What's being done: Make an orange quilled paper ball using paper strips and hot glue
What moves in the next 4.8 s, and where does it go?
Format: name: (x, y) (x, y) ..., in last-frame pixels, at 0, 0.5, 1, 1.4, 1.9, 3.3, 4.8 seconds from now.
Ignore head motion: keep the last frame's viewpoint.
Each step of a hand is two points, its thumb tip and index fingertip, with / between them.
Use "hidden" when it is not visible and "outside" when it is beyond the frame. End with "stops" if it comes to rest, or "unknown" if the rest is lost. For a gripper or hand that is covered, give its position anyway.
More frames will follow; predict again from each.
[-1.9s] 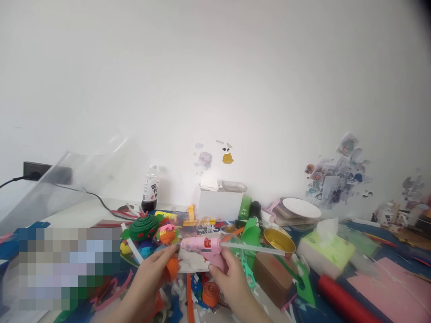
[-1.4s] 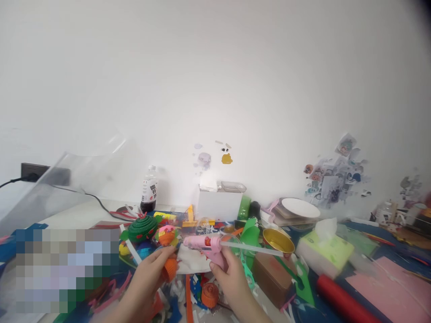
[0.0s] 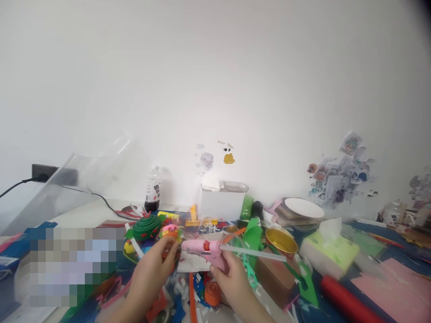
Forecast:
pink hot glue gun: (207, 249) (213, 243) (210, 247) (209, 246) (216, 237) (209, 244) (214, 239)
left hand: (179, 243)/(177, 248) (184, 246)/(183, 251) (184, 247)/(181, 249) (182, 247)/(179, 251) (185, 250)/(182, 259) (181, 248)/(180, 249) (181, 251)/(179, 257)
right hand: (215, 268)/(210, 249) (217, 263)/(213, 246) (214, 267)/(210, 251) (210, 268)/(207, 247) (216, 258)/(216, 241) (211, 268)/(210, 246) (218, 257)/(219, 240)

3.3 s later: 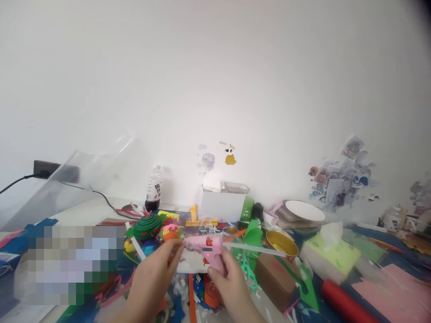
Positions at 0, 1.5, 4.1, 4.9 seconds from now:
pink hot glue gun: (209, 245) (215, 240) (195, 258) (200, 254)
left hand: (182, 248)/(180, 250) (182, 251)/(179, 257) (182, 250)/(177, 255) (174, 246)/(171, 257)
right hand: (211, 269)/(210, 247) (218, 259)/(220, 242) (208, 266)/(202, 262) (214, 263)/(206, 254)

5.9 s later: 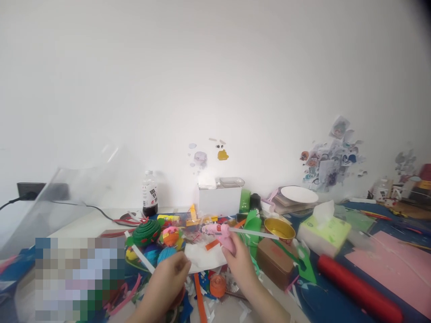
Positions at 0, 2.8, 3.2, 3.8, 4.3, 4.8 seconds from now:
pink hot glue gun: (221, 232) (231, 248) (232, 243) (231, 238) (235, 244) (237, 245)
orange quilled paper dome: (178, 295) (194, 249) (194, 249) (197, 254) (194, 250) (195, 248)
left hand: (192, 260)/(185, 272) (190, 243)/(196, 236) (190, 242)/(196, 236) (194, 245)/(198, 241) (191, 242)/(194, 237) (192, 242)/(194, 237)
right hand: (227, 248)/(224, 231) (226, 245)/(227, 251) (231, 236)/(224, 251) (237, 232)/(223, 243) (235, 234)/(234, 241) (238, 235)/(233, 247)

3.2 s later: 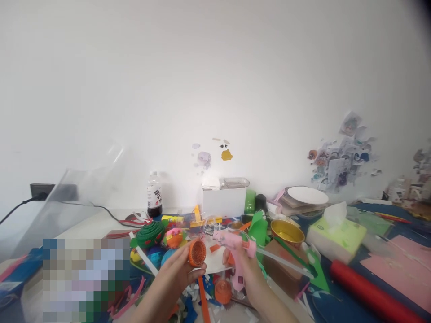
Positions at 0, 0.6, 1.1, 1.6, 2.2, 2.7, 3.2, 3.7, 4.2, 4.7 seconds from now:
pink hot glue gun: (236, 247) (236, 241) (240, 247) (242, 248) (242, 243) (245, 240) (232, 251) (235, 251) (231, 248) (231, 250)
orange quilled paper dome: (197, 252) (200, 258) (197, 254) (198, 252) (198, 253) (198, 255) (194, 249) (196, 248) (213, 273) (214, 274)
left hand: (192, 246)/(199, 239) (197, 249)/(201, 244) (193, 246)/(197, 240) (195, 245)/(197, 240) (193, 246)/(195, 240) (193, 245)/(196, 240) (188, 242)/(193, 232) (190, 244)/(193, 230) (212, 273)/(216, 262) (212, 272)/(217, 262)
right hand: (236, 239)/(229, 254) (242, 235)/(227, 246) (240, 237)/(239, 244) (243, 238)/(238, 250) (248, 236)/(236, 242) (250, 231)/(235, 234) (237, 244)/(220, 260) (229, 254)/(219, 264) (212, 264)/(213, 254) (212, 264)/(212, 255)

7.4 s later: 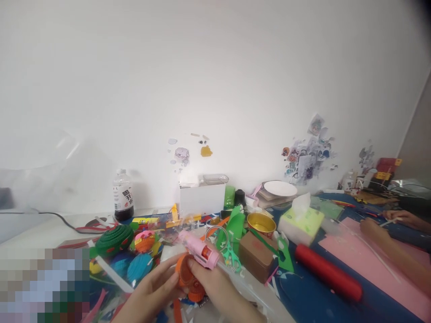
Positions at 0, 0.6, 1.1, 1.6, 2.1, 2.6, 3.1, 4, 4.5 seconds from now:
pink hot glue gun: (199, 249) (197, 249) (197, 248) (197, 248) (206, 255) (205, 257) (204, 261) (204, 260) (208, 255)
orange quilled paper dome: (185, 270) (184, 271) (186, 269) (185, 268) (166, 249) (167, 250) (166, 248) (163, 249) (168, 253)
left hand: (184, 269)/(190, 250) (184, 268)/(190, 250) (183, 266)/(187, 250) (180, 266)/(186, 251) (160, 250)/(165, 234) (161, 252)/(166, 235) (160, 250)/(165, 234) (158, 250)/(163, 235) (161, 252)/(168, 239)
right hand: (190, 260)/(191, 253) (189, 260)/(190, 252) (190, 258)/(191, 252) (192, 258)/(192, 252) (201, 254)/(198, 263) (195, 258)/(198, 266) (194, 260)/(199, 270) (196, 258)/(199, 268) (200, 253)/(204, 263)

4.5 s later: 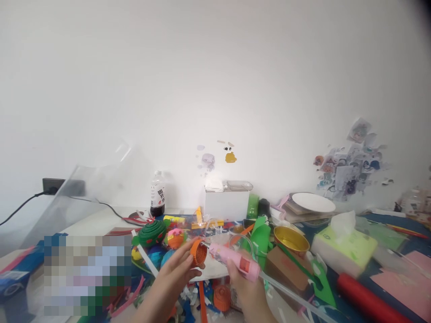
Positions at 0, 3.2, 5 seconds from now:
pink hot glue gun: (236, 262) (232, 270) (233, 268)
orange quilled paper dome: (199, 252) (194, 249) (188, 244)
left hand: (193, 249)/(198, 238) (190, 246)/(196, 235) (185, 242)/(190, 231)
right hand: (228, 258)/(231, 270) (222, 269)/(226, 280) (224, 269)/(228, 263)

